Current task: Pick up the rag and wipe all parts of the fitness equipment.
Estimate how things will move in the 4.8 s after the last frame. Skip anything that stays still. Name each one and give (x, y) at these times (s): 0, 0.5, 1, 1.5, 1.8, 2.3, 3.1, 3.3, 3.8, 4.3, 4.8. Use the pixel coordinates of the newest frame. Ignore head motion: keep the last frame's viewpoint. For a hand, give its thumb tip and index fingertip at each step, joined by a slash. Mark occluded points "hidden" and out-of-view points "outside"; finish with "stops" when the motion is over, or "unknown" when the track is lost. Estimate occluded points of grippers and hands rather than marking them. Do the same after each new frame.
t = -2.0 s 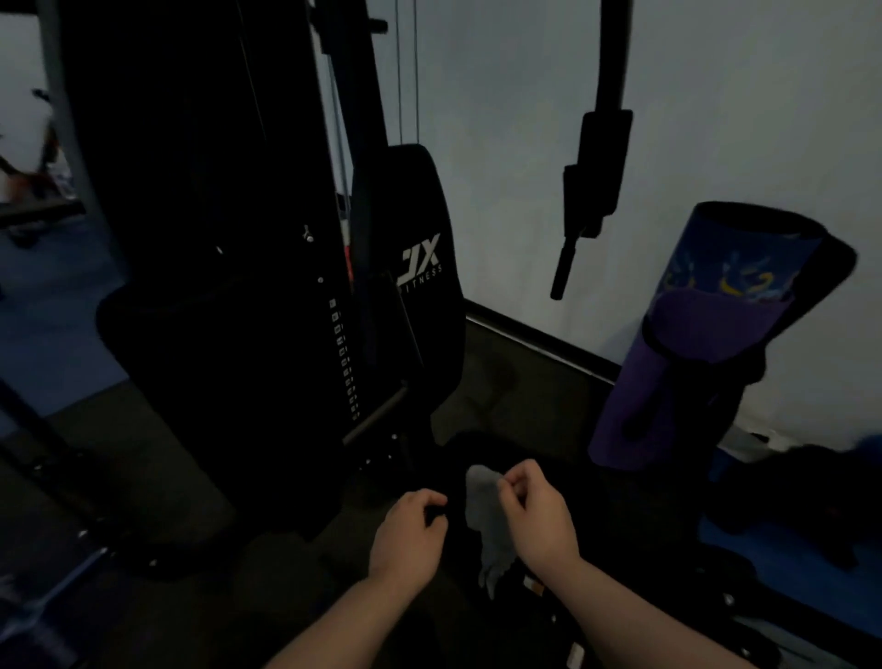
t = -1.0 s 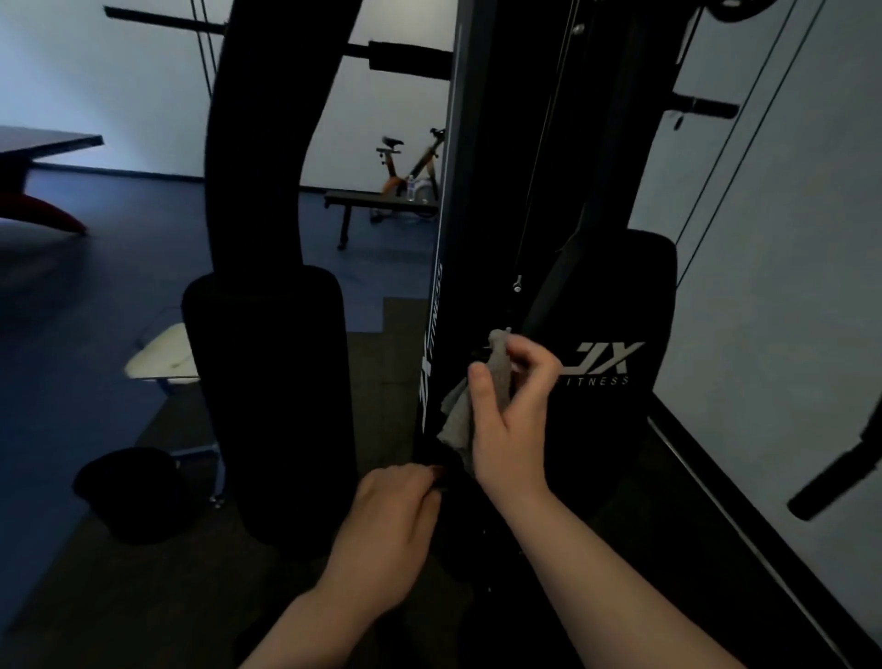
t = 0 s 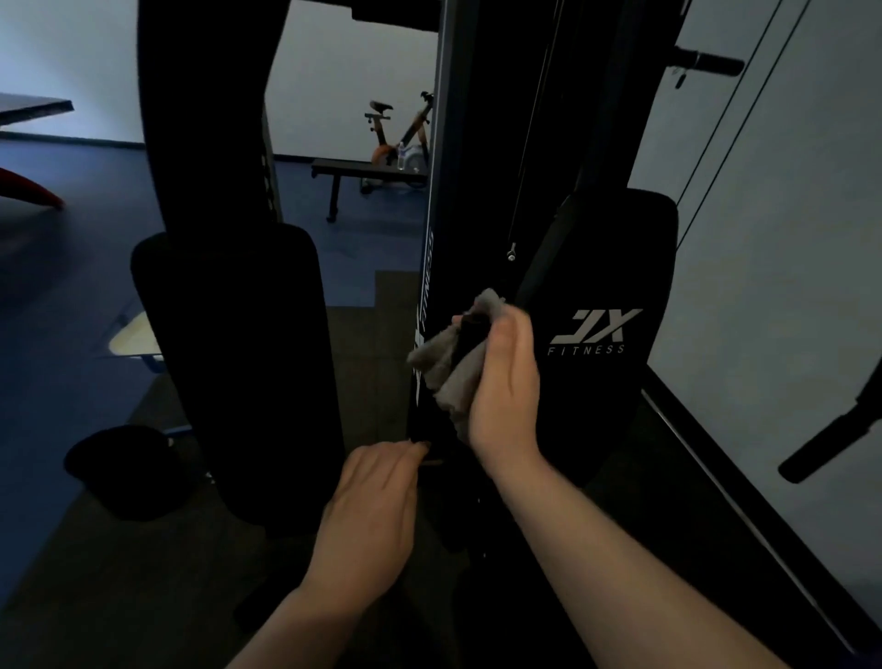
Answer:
gray cleaning rag: (455, 359) (443, 337) (465, 393) (463, 368) (487, 402) (490, 344) (473, 340) (465, 322) (474, 303) (469, 349) (466, 339)
left hand: (408, 482)/(423, 457) (409, 483)/(425, 450) (407, 489)/(423, 453) (405, 489)/(420, 455) (408, 491)/(426, 447) (410, 495)/(424, 449) (399, 500)/(414, 453) (409, 480)/(417, 450) (414, 455)/(422, 457) (414, 461)/(413, 463) (424, 467)/(424, 479)
right hand: (503, 320)/(472, 307) (442, 286)/(440, 325) (504, 348)/(482, 325) (493, 347)/(480, 323) (493, 378)/(486, 351) (443, 424)/(448, 405) (437, 424)/(453, 412) (449, 394)/(452, 373) (446, 385)/(448, 374) (442, 431)/(451, 421) (497, 302)/(462, 307)

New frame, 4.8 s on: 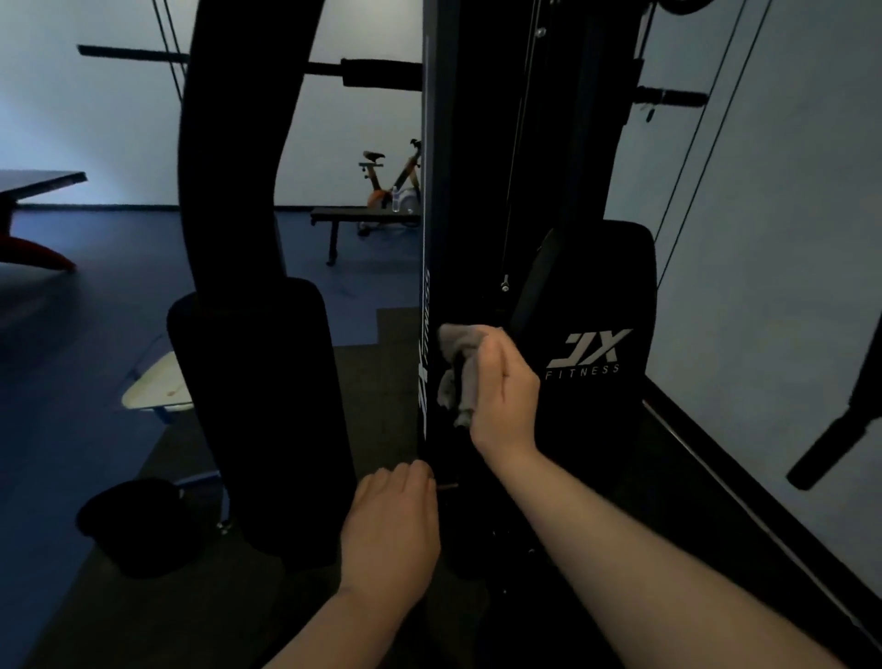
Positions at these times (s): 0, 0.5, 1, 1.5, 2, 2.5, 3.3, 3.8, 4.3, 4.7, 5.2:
gray cleaning rag: (462, 368) (474, 465) (465, 533) (473, 531) (475, 516) (483, 507) (481, 511) (479, 504) (477, 514) (502, 488) (495, 416)
left hand: (433, 494)/(434, 505) (441, 477)/(429, 502) (440, 474)/(429, 500) (441, 479)/(428, 509) (443, 481)/(428, 504) (441, 476)/(429, 496) (442, 474)/(431, 493) (442, 473)/(430, 491) (442, 475)/(431, 493) (442, 475)/(428, 493) (439, 476)/(441, 485)
right hand: (487, 332)/(456, 339) (498, 421)/(474, 412) (502, 485)/(465, 486) (505, 507)/(468, 501) (493, 498)/(485, 474) (504, 469)/(487, 451) (506, 481)/(489, 459) (502, 467)/(478, 453) (501, 489)/(478, 472) (495, 478)/(474, 473) (478, 427)/(467, 431)

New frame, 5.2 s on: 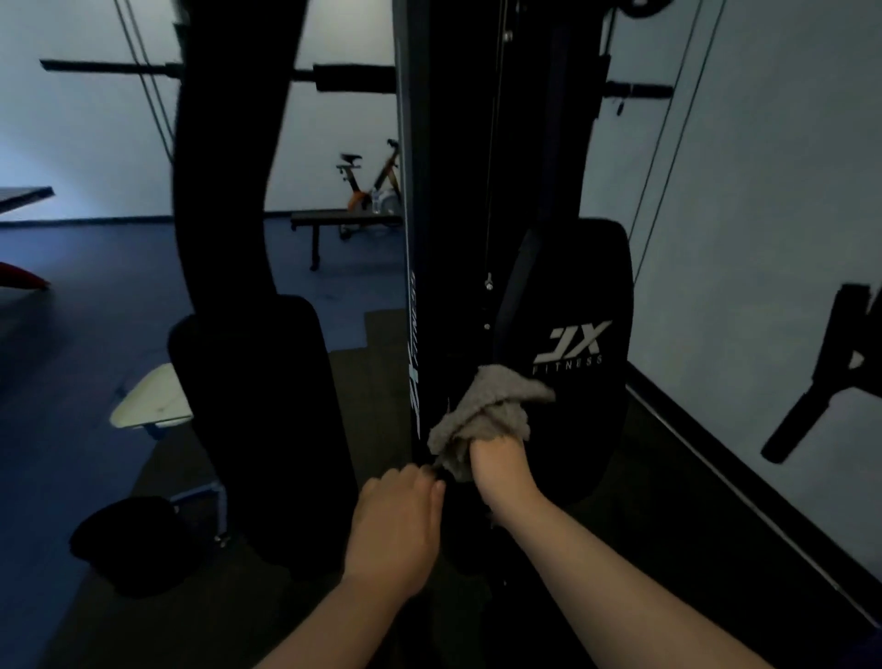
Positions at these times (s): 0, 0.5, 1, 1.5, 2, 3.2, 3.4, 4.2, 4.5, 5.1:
gray cleaning rag: (487, 414) (435, 399) (442, 401) (466, 434) (597, 563) (854, 500) (864, 458) (861, 306) (864, 310) (856, 322)
left hand: (437, 473)/(439, 482) (441, 476)/(435, 483) (440, 495)/(433, 506) (438, 485)/(430, 500) (530, 614)/(528, 531) (795, 417)/(812, 378) (807, 370)/(830, 339) (873, 283)/outside (873, 287)/outside (854, 263)/outside
right hand: (472, 425)/(461, 429) (434, 377)/(438, 338) (469, 353)/(453, 351) (470, 413)/(468, 377) (598, 535)/(596, 533) outside outside (869, 299)/(862, 287) outside/(857, 300) (866, 324)/(853, 315)

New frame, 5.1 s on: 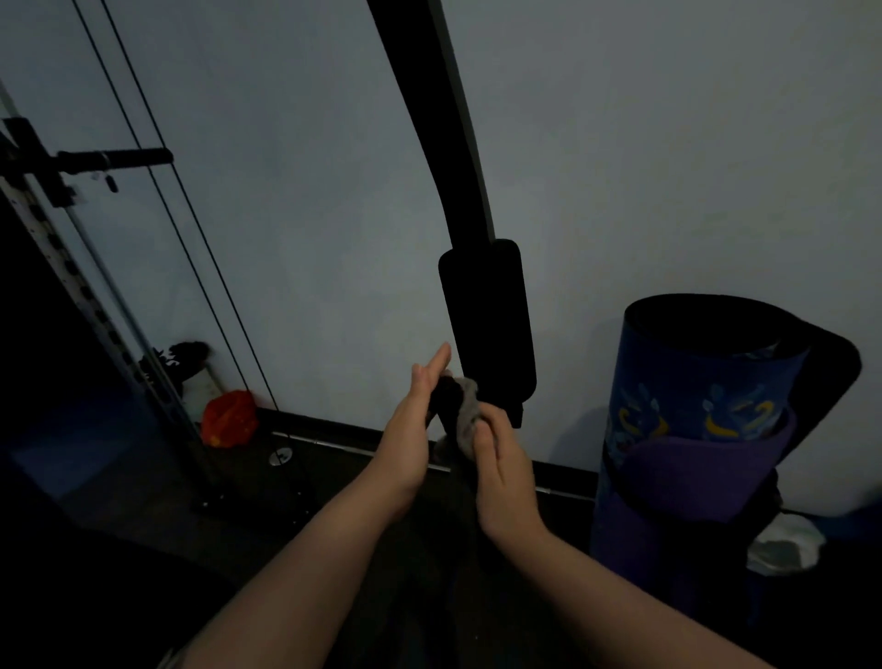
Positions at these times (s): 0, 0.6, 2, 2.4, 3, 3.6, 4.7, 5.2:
gray cleaning rag: (464, 417) (468, 417) (486, 522) (498, 511) (526, 544) (489, 533) (486, 538) (474, 558)
left hand: (422, 368)/(453, 343) (476, 349)/(494, 360) (486, 392)/(466, 408) (488, 391)/(466, 408) stops
right hand: (475, 420)/(457, 404) (475, 404)/(455, 393) (482, 516)/(479, 499) (483, 510)/(477, 502) (507, 540)/(505, 543) (507, 487)/(477, 493) (506, 500)/(482, 498) (493, 511)/(463, 511)

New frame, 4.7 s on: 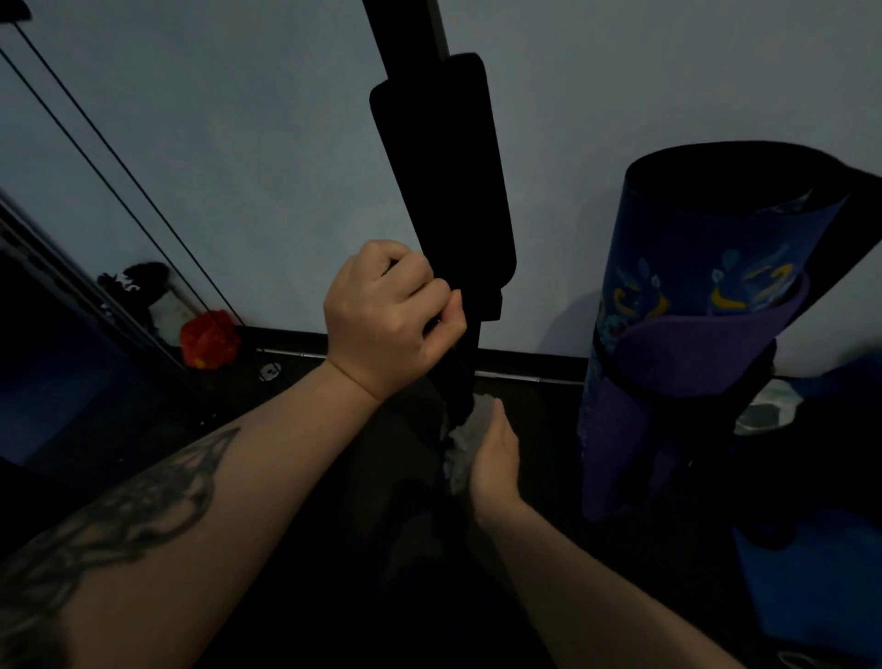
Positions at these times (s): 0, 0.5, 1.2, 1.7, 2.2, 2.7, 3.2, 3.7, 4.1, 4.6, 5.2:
gray cleaning rag: (467, 443) (458, 460) (497, 429) (488, 355) (400, 318) (397, 282) (435, 345) (557, 600) outside outside outside
left hand: (448, 273)/(427, 300) (451, 273)/(433, 298) (454, 273)/(434, 302) (365, 246)/(404, 238) (323, 297)/(367, 244) (319, 304)/(365, 253) (348, 319)/(355, 259) (423, 565)/(429, 527) outside outside outside
right hand: (488, 401)/(462, 401) (476, 411)/(443, 415) (511, 399)/(503, 403) (515, 290)/(491, 277) (411, 302)/(412, 248) (423, 249)/(389, 262) (438, 325)/(426, 334) (554, 530)/(535, 546) outside outside outside

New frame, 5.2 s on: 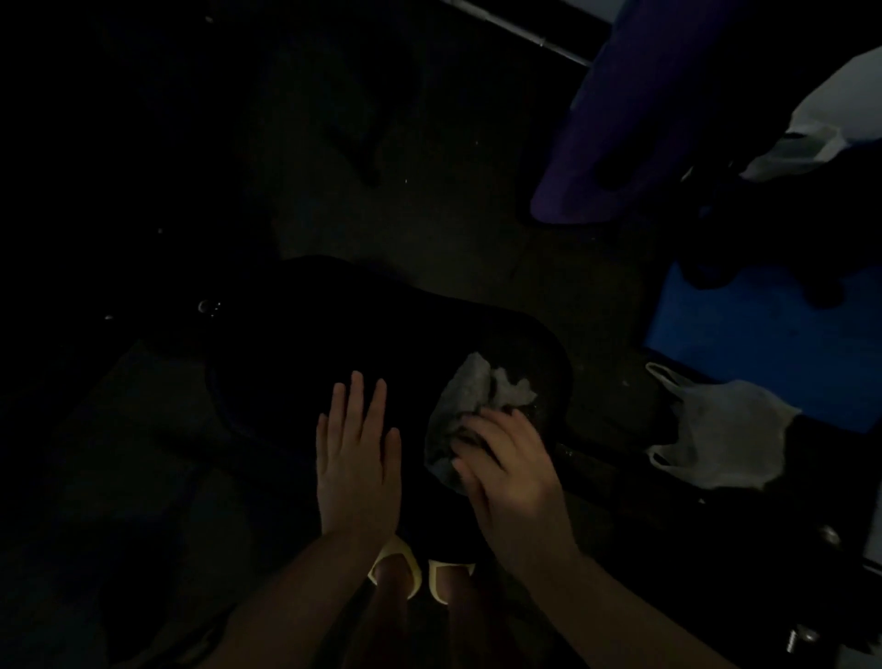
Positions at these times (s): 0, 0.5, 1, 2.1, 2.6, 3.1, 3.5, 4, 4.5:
gray cleaning rag: (471, 411) (487, 403) (517, 360) (495, 455) (492, 430) (505, 374) (467, 382) (457, 393) (445, 364)
left hand: (392, 426)/(377, 380) (389, 421)/(363, 369) (429, 411)/(406, 361) (415, 404)/(399, 353) (416, 402)/(397, 350) (394, 414)/(355, 379) (370, 415)/(334, 388) stops
right hand: (464, 455)/(457, 435) (455, 428)/(477, 378) (492, 385)/(497, 360) (456, 475)/(461, 465) (466, 438)/(473, 429) (473, 386)/(473, 378) (434, 416)/(432, 403) (428, 426)/(427, 412) (444, 372)/(427, 351)

